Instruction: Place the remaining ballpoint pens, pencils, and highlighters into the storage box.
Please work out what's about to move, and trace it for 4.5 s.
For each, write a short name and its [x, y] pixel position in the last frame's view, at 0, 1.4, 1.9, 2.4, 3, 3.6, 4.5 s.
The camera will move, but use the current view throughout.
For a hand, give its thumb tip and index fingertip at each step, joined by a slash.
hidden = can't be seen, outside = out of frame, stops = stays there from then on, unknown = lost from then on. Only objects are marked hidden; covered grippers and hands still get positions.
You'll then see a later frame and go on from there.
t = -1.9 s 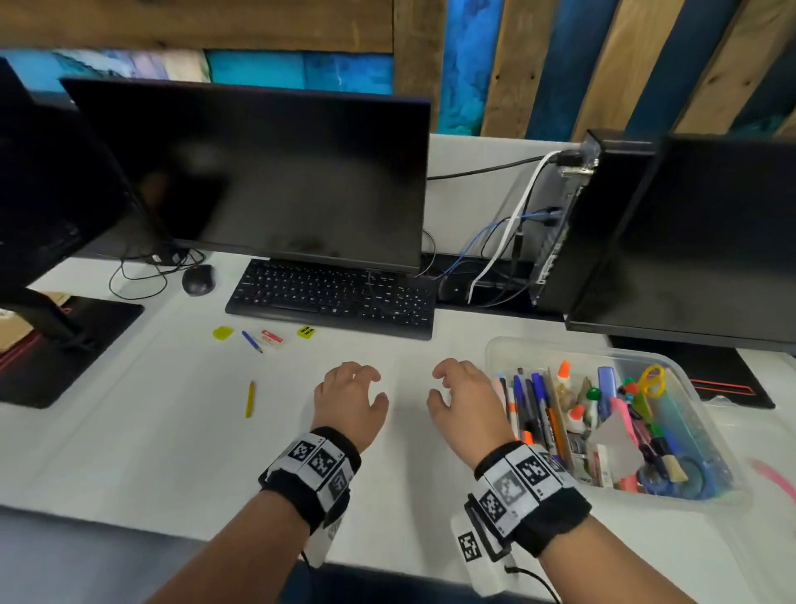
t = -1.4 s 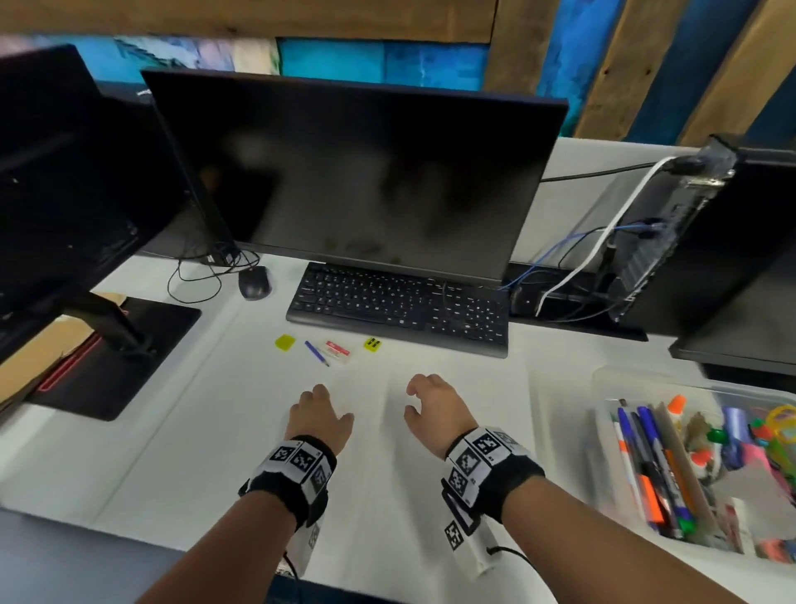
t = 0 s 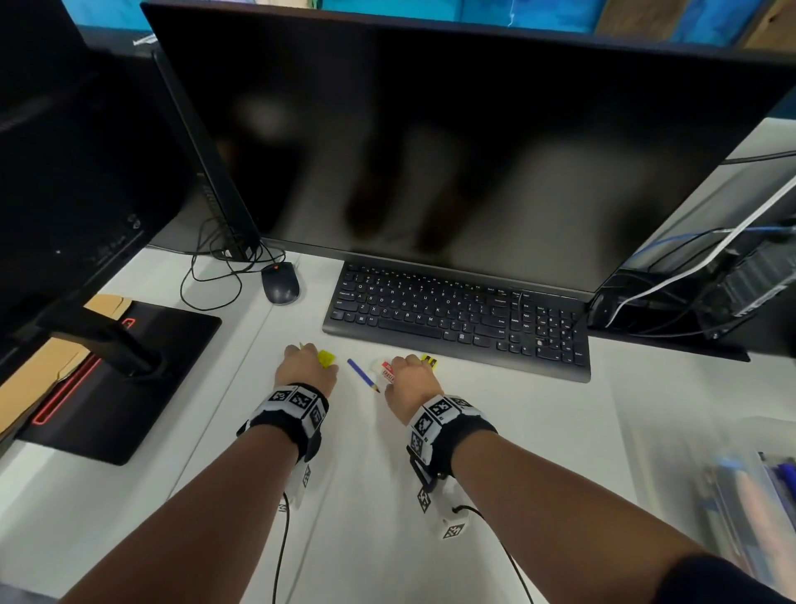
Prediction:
short yellow pencil: hidden [682, 512] outside outside outside outside outside
plain yellow sharpener: [326, 359] [698, 505] outside outside outside outside outside
white eraser with red label: [384, 369] [768, 495] outside outside outside stops
left hand: [331, 365]/[312, 357] [706, 518]/[686, 492] outside outside outside outside [373, 402]/[376, 383]
right hand: [393, 379]/[397, 361] [763, 518]/[783, 489] outside outside outside outside [469, 420]/[460, 388]

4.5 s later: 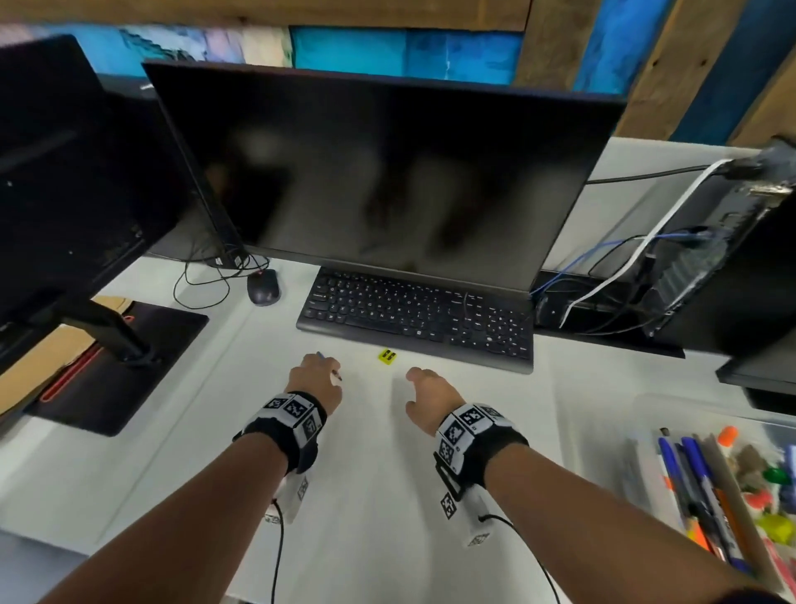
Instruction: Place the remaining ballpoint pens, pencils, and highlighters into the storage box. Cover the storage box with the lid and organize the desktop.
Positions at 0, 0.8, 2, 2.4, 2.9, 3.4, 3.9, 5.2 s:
short blue pencil: [328, 366] [341, 373] [675, 472] hidden hidden hidden hidden hidden
yellow sharpener with dark blades: [387, 356] hidden [737, 474] [759, 501] [787, 537] [787, 537] [787, 537] hidden
clear lid with pink handle: outside outside outside outside outside outside outside [781, 451]
left hand: [333, 386]/[338, 371] [331, 370]/[332, 369] [685, 472]/[687, 443] [720, 506]/[714, 477] [722, 499]/[701, 452] [720, 496]/[699, 457] [741, 483]/[722, 437] [730, 446]/[700, 407]
right hand: [413, 400]/[410, 375] [411, 382]/[406, 368] [770, 496]/[746, 461] outside/[769, 504] outside outside outside outside

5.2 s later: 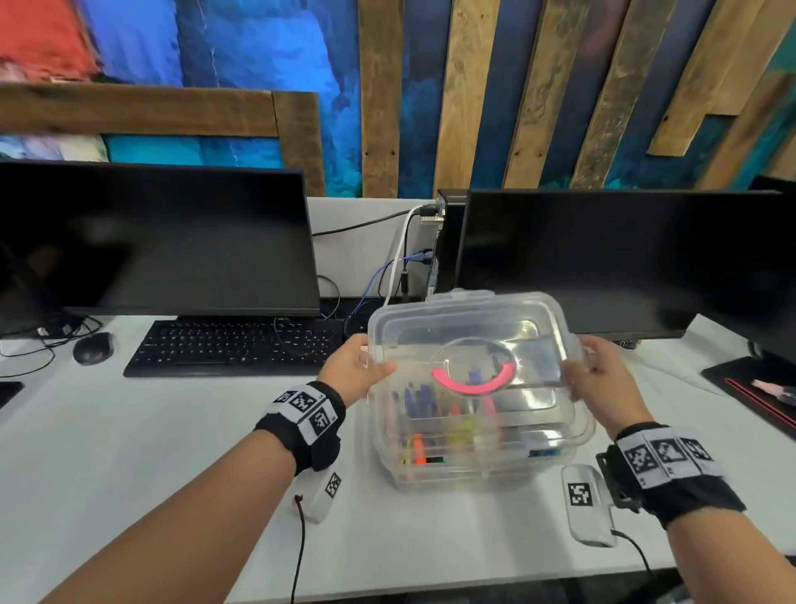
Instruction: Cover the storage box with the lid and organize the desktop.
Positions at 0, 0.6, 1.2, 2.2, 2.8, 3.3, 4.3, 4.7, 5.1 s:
clear lid with pink handle: [474, 377] [467, 408] [466, 409] [469, 409] [470, 409] [471, 409] [469, 408] [473, 414] [468, 415]
left hand: [393, 363]/[382, 345] [380, 384]/[374, 383] [379, 386]/[375, 383] [380, 387]/[367, 401] [381, 393]/[361, 408] [383, 393]/[368, 406] [388, 387]/[381, 369] [378, 391]/[383, 373] [376, 393]/[382, 379]
right hand: [567, 363]/[570, 341] [547, 395]/[559, 389] [552, 402]/[550, 415] [555, 407]/[556, 420] [549, 410]/[558, 400] [550, 408]/[554, 411] [546, 411]/[546, 393] [552, 415]/[552, 394] [552, 423]/[549, 426]

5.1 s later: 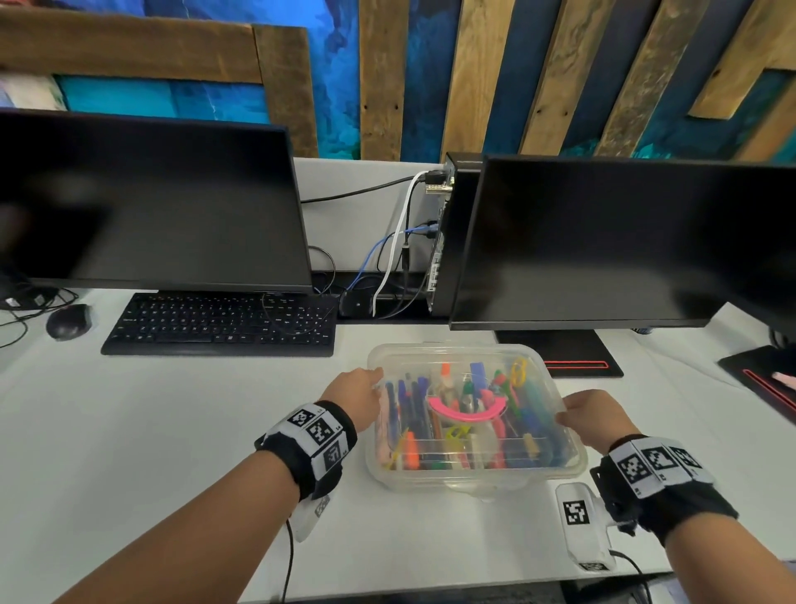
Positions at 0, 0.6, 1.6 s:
left hand: [371, 387]/[378, 369] [392, 382]/[388, 352] [410, 395]/[402, 360]
right hand: [562, 421]/[557, 424] [468, 517]/[446, 413] [443, 388]/[448, 347]

